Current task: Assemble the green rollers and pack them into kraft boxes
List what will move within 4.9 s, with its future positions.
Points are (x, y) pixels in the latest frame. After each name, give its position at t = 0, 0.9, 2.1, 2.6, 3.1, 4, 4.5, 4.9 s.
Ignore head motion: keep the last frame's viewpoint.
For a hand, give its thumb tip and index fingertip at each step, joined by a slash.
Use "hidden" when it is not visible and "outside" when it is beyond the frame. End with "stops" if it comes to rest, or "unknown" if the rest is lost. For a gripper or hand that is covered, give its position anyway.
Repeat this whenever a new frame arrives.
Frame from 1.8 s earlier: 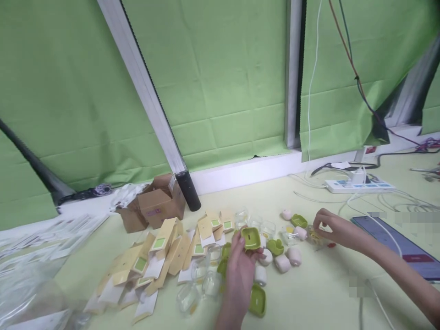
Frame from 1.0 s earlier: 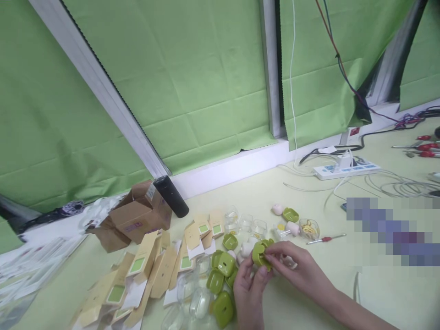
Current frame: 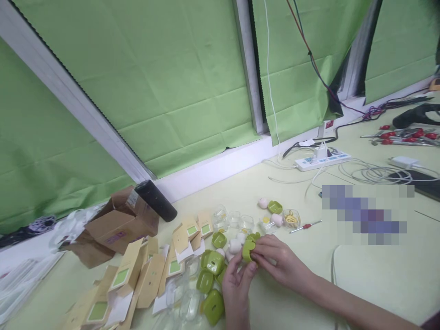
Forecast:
green plastic roller shell: (250, 248) (260, 264) hidden (293, 207) stops
green plastic roller shell: (215, 263) (215, 263) (237, 258) (247, 269) (254, 271) (276, 288) (311, 204) hidden
left hand: (250, 262)/(246, 252) (253, 273)/(248, 276) (225, 261)/(235, 253) (240, 264)/(250, 265) (249, 270)/(260, 273) (273, 291)/(260, 287) (213, 264)/(214, 258) (210, 272)/(211, 261)
right hand: (254, 253)/(247, 261) (259, 282)/(247, 253) (286, 212)/(293, 216) (251, 266)/(252, 270) (261, 270)/(264, 281) (280, 309)/(258, 287) (316, 210)/(306, 198) (288, 219)/(289, 223)

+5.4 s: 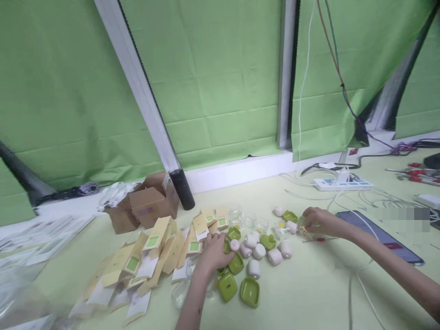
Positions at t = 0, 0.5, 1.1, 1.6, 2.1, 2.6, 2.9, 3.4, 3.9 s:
green plastic roller shell: (226, 246) (225, 236) (253, 243) (266, 250) (268, 259) (279, 265) (332, 221) hidden hidden
left hand: (231, 253)/(229, 238) (227, 243)/(228, 230) (246, 243)/(245, 230) (260, 250)/(262, 253) (266, 260)/(262, 262) (274, 261)/(267, 266) (248, 259)/(248, 255) (217, 267)/(220, 259) (229, 235)/(227, 235)
right hand: (307, 228)/(308, 232) (309, 210)/(315, 216) (263, 242)/(258, 233) (268, 252)/(263, 256) (271, 260)/(267, 263) (277, 284)/(265, 256) (322, 227)/(322, 212) (302, 224)/(299, 228) (307, 231)/(312, 237)

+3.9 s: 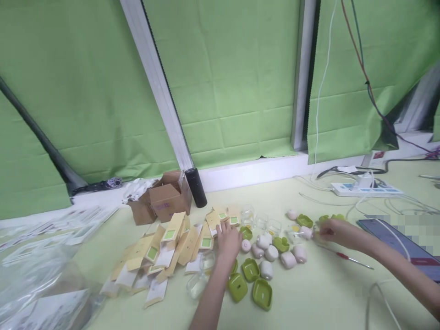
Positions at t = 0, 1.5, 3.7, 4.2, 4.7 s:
green plastic roller shell: (245, 233) (273, 255) (304, 202) stops
green plastic roller shell: (234, 267) (234, 267) (234, 267) (235, 260) (253, 236)
left hand: (241, 234)/(239, 234) (267, 251)/(272, 252) unknown
right hand: (324, 237)/(329, 242) (272, 251)/(271, 257) (319, 231)/(317, 233) (318, 220)/(316, 223) (298, 231)/(293, 228)

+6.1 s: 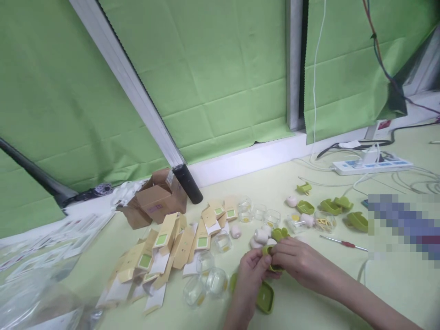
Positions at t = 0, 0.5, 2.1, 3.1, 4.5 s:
green plastic roller shell: (272, 258) (275, 272) (320, 193) stops
green plastic roller shell: (265, 297) (265, 297) (265, 283) (264, 248) (274, 261)
left hand: (270, 254)/(275, 256) (281, 268)/(285, 271) (270, 303)/(257, 270) (258, 246)/(267, 239) (274, 272)/(266, 268)
right hand: (276, 256)/(275, 272) (288, 273)/(275, 285) (324, 220)/(321, 226) (272, 251)/(264, 249) (285, 273)/(272, 254)

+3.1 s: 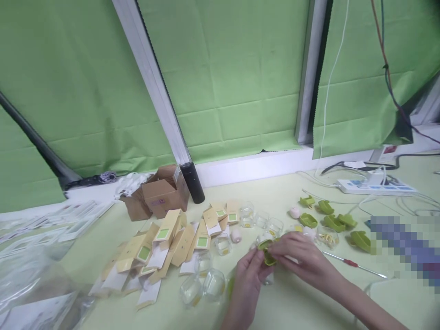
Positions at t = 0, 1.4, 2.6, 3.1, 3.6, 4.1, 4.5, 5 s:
green plastic roller shell: (268, 253) (276, 267) (282, 217) stops
green plastic roller shell: (231, 288) (231, 288) hidden (268, 253) (271, 256) (266, 253) (277, 256) (291, 263)
small yellow plastic clip: hidden hidden hidden hidden hidden (311, 243) (297, 249) (296, 258)
left hand: (262, 249)/(272, 244) (277, 278)/(268, 273) unknown
right hand: (277, 257)/(269, 253) (289, 280)/(277, 259) (302, 216)/(304, 219) (320, 230)/(323, 238) (276, 254)/(272, 254) (302, 226)/(294, 225) (293, 250)/(290, 250) (295, 268)/(291, 272)

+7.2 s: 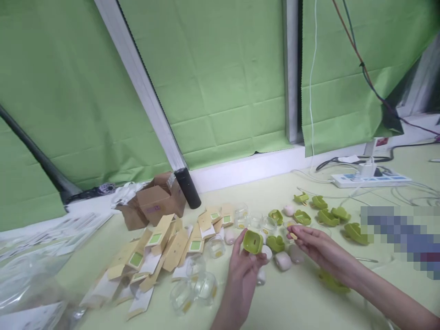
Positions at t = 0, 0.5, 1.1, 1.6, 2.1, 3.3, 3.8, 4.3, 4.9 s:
green plastic roller shell: (252, 242) (265, 252) (282, 259) (279, 262) (281, 277) (341, 257) stops
green plastic roller shell: (275, 243) (275, 243) (275, 243) (275, 243) (275, 243) (275, 243) (275, 243) (276, 233) (264, 263)
small yellow plastic clip: (294, 236) (301, 231) hidden hidden (285, 276) hidden hidden hidden hidden
small yellow plastic clip: hidden hidden hidden hidden hidden hidden (306, 205) (298, 191) (279, 245)
left hand: (255, 251)/(247, 230) (263, 258)/(265, 245) (283, 266)/(277, 251) (286, 272)/(283, 259) (286, 279)/(276, 279) (253, 256)/(256, 261) (260, 258)/(262, 262) (273, 241)/(279, 241) (256, 254)/(256, 240)
right hand: (292, 230)/(287, 226) (301, 224)/(292, 220) (285, 255)/(282, 253) (283, 263)/(283, 272) (294, 291)/(278, 256) (315, 232)/(317, 236) (307, 212)/(303, 210) (297, 193)/(293, 191) (278, 249)/(275, 246)

